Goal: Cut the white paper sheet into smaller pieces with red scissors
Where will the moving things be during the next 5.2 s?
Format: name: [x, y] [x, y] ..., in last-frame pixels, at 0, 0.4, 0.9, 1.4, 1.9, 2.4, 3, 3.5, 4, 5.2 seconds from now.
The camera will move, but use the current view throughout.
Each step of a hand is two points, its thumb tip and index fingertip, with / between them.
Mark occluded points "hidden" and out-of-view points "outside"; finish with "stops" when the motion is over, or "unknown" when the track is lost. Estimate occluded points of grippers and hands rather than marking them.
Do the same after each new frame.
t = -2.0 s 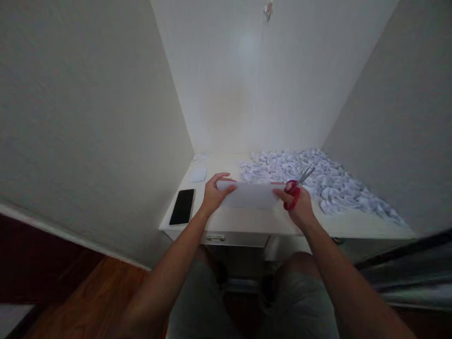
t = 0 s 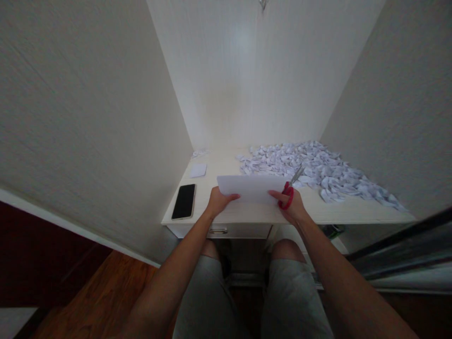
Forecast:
red scissors: [289, 189] [284, 191] [264, 211] [281, 197] [279, 197] [279, 206] [278, 204] [261, 240] hidden [256, 233]
white paper sheet: [251, 189] [251, 186] [232, 186] [245, 197] [247, 193] [250, 185] [251, 180] [255, 168] [255, 180] [252, 182]
left hand: [240, 195]/[233, 188] [236, 194]/[231, 187] [230, 191]/[226, 188] [237, 197]/[236, 194] [230, 208]/[228, 202] [236, 199]/[231, 193] [237, 196]/[231, 189] [233, 171]/[230, 166] [235, 182]/[233, 176] [234, 183]/[231, 176]
right hand: [268, 192]/[272, 187] [263, 191]/[268, 182] [246, 204]/[253, 199] [257, 199]/[265, 202] [257, 195]/[264, 198] [256, 197]/[264, 209] [256, 195]/[262, 203] [245, 241]/[247, 237] unknown

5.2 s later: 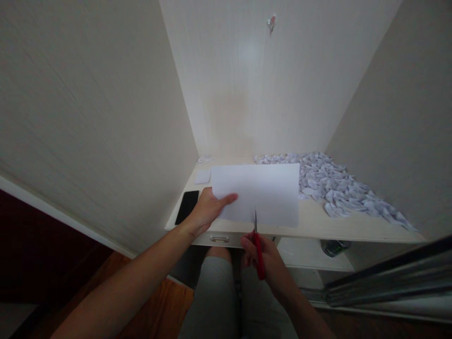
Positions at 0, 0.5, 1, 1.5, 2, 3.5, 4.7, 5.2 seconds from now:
right hand: [240, 236]/[240, 244] [240, 237]/[241, 246] [237, 238]/[238, 245] [238, 235]/[239, 243] [239, 235]/[240, 242] [243, 233]/[243, 250] [248, 227]/[246, 251] [246, 227]/[244, 250]

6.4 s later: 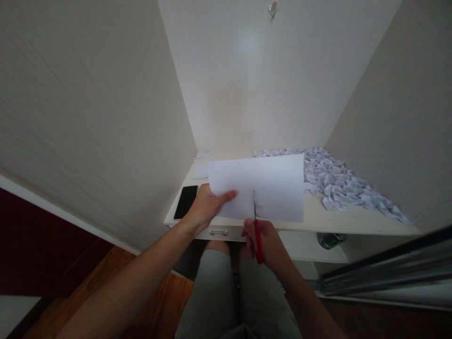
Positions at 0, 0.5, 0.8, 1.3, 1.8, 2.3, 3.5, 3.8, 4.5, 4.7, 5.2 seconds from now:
red scissors: [256, 227] [266, 257] [262, 242] [259, 229] [257, 223] [255, 222] [254, 222] [256, 222] [256, 222] [256, 221] [256, 217]
white paper sheet: [257, 187] [246, 179] [253, 186] [256, 190] [256, 187] [258, 190] [254, 190] [255, 193] [254, 196] [252, 196] [249, 199]
left hand: [239, 191]/[235, 184] [232, 183]/[227, 177] [238, 189]/[233, 184] [241, 193]/[236, 187] [240, 191]/[236, 185] [240, 192]/[236, 185] [239, 194]/[235, 186] [240, 197]/[236, 189] [240, 202]/[236, 193] [240, 201]/[236, 193] [240, 204]/[236, 198]
right hand: [244, 214]/[242, 236] [249, 243]/[249, 266] [248, 232]/[250, 258] [246, 216]/[243, 237] [243, 212]/[241, 229] [239, 208]/[241, 228] [245, 210]/[240, 234] [244, 209]/[242, 230] [245, 210]/[241, 231] [244, 206]/[241, 232] [243, 203]/[240, 225]

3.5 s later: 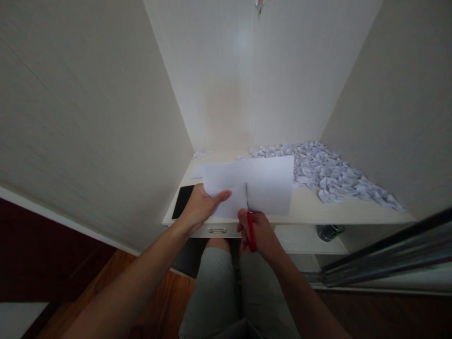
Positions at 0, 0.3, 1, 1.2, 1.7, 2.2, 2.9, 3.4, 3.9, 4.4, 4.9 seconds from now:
red scissors: [249, 218] [251, 217] [251, 217] [251, 216] [251, 212] [250, 206] [240, 198] [236, 195] [287, 201] [249, 230] [262, 198]
white paper sheet: [248, 186] [249, 189] [248, 192] [246, 192] [244, 195] [239, 199] [221, 200] [218, 201] [205, 205] [186, 225] [205, 231]
white paper half sheet: hidden hidden hidden hidden hidden hidden [249, 181] [249, 181] [249, 181] [241, 205] [244, 231]
left hand: [233, 191]/[229, 183] [234, 193]/[231, 186] [234, 198]/[230, 190] [234, 197]/[230, 190] [234, 201]/[231, 195] [235, 202]/[232, 195] [227, 201]/[225, 194] [224, 203]/[221, 196] [211, 204]/[208, 200] [193, 224]/[190, 218] [209, 234]/[212, 218]
right hand: [239, 206]/[237, 230] [238, 205]/[239, 226] [238, 206]/[237, 227] [237, 202]/[237, 228] [237, 199]/[236, 221] [235, 196]/[236, 216] [228, 189]/[234, 211] [225, 186]/[234, 208] [266, 203]/[269, 200] [255, 228]/[246, 219] [252, 211]/[257, 210]

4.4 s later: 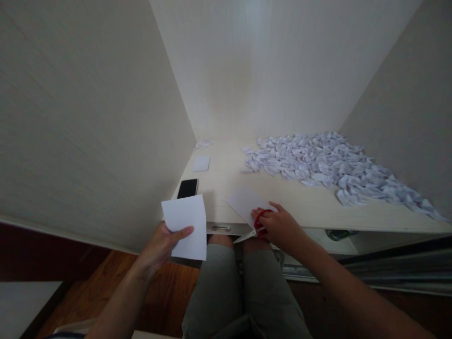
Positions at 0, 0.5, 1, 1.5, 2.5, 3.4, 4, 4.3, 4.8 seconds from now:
red scissors: [256, 231] [276, 201] [297, 174] [270, 190] [268, 186] [291, 188] [296, 191] [292, 189] [276, 194]
white paper sheet: [186, 225] [208, 238] [245, 188] [248, 189] [250, 186] [251, 180] [255, 180] [254, 185] [251, 194]
white paper half sheet: [249, 206] [261, 256] [255, 191] hidden hidden hidden hidden hidden hidden
left hand: [194, 225]/[192, 216] [212, 243]/[216, 222] [244, 193]/[241, 190] [255, 196]/[230, 174] [252, 197]/[246, 189] [246, 187]/[242, 176] [250, 187]/[247, 175] [247, 189]/[245, 183] [247, 196]/[242, 190]
right hand: [262, 229]/[252, 218] [264, 217]/[268, 215] [271, 173]/[269, 173] [254, 191]/[257, 187] [257, 183]/[259, 183] [268, 183]/[272, 179] [274, 183]/[276, 179] [271, 187]/[275, 186] [262, 196]/[273, 200]

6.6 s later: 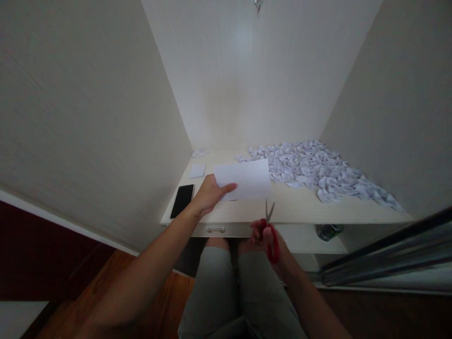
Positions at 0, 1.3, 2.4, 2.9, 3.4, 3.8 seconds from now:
red scissors: hidden [248, 233] [247, 234] [245, 234] [249, 259] [251, 240]
white paper sheet: [243, 180] [247, 189] [246, 193] [243, 192] [234, 185] [238, 188]
left hand: [239, 184]/[235, 175] [239, 194]/[238, 185] [238, 196]/[237, 188] [237, 196]/[235, 186] [229, 188]/[225, 180] [233, 194]/[230, 187]

